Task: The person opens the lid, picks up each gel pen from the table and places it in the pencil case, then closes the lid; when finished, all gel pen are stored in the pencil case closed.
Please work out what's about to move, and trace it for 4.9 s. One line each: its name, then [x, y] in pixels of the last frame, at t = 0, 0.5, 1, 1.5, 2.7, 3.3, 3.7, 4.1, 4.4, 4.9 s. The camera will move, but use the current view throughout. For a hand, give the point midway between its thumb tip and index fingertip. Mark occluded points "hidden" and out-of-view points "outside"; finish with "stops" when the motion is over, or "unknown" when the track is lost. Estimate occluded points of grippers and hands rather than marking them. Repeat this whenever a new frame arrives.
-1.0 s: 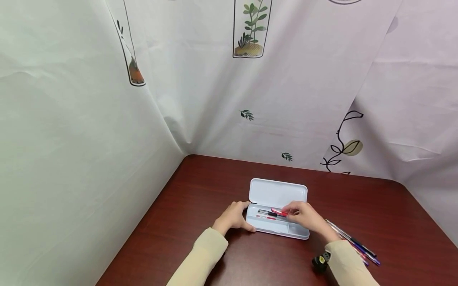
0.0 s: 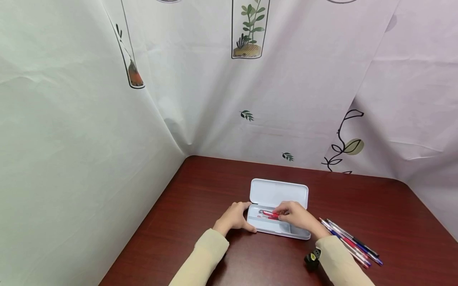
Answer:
right hand: [274, 218] [275, 215] [282, 214] [285, 214] [296, 216] [301, 216] [306, 217] [311, 220] [315, 221] [323, 225]

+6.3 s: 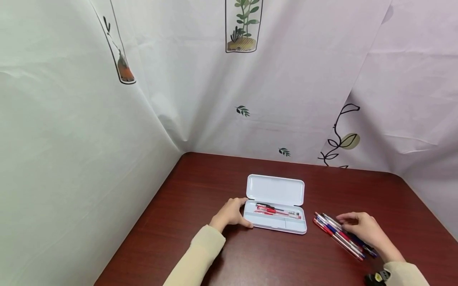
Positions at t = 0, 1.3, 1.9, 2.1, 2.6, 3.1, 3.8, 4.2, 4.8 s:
black gel pen: [348, 233] [348, 230] [342, 226] [338, 224] [324, 219] [316, 215] [303, 214] [294, 213] [287, 212]
right hand: [340, 226] [342, 227] [333, 222] [330, 221] [319, 216] [312, 215] [299, 216] [291, 214] [282, 213]

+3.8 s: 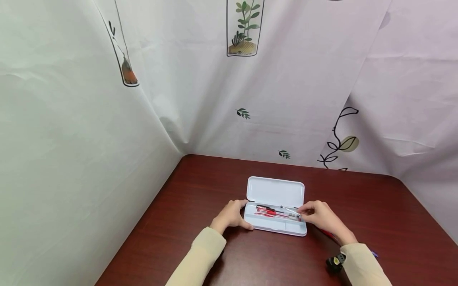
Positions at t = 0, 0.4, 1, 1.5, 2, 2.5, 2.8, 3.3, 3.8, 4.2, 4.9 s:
black gel pen: [303, 215] [294, 215] [287, 214] [280, 214] stops
right hand: [299, 217] [292, 216] [282, 215] [274, 216] [275, 212] [279, 211] [281, 213] [286, 215] [292, 216] [296, 217] [306, 218]

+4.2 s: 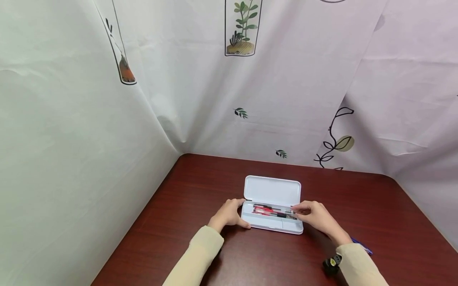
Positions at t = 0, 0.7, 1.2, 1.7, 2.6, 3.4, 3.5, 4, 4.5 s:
blue gel pen: [356, 241] [356, 241] [356, 241] [356, 241] [356, 241] [344, 233] [344, 233] [340, 228] [333, 226]
right hand: [293, 215] [302, 216] [309, 219] [319, 222] [336, 230] [341, 234] [340, 233] [335, 229] [328, 226]

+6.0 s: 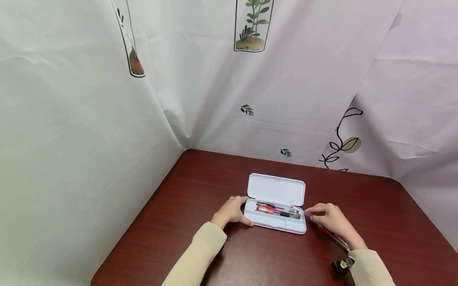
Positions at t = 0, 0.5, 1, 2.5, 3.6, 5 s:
blue gel pen: [313, 217] [307, 216] [300, 214] [282, 213] stops
right hand: [307, 218] [302, 217] [296, 216] [279, 215] [283, 208] [295, 213]

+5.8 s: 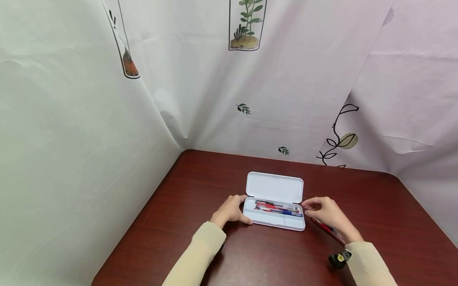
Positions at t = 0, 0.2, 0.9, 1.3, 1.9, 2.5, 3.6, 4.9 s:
red gel pen: [339, 231] [339, 231] [339, 231] [339, 231] [339, 231] [339, 230] [336, 225] [317, 216]
right hand: [303, 213] [307, 213] [318, 217] [325, 220] [330, 224] [334, 227] [329, 224] [311, 215]

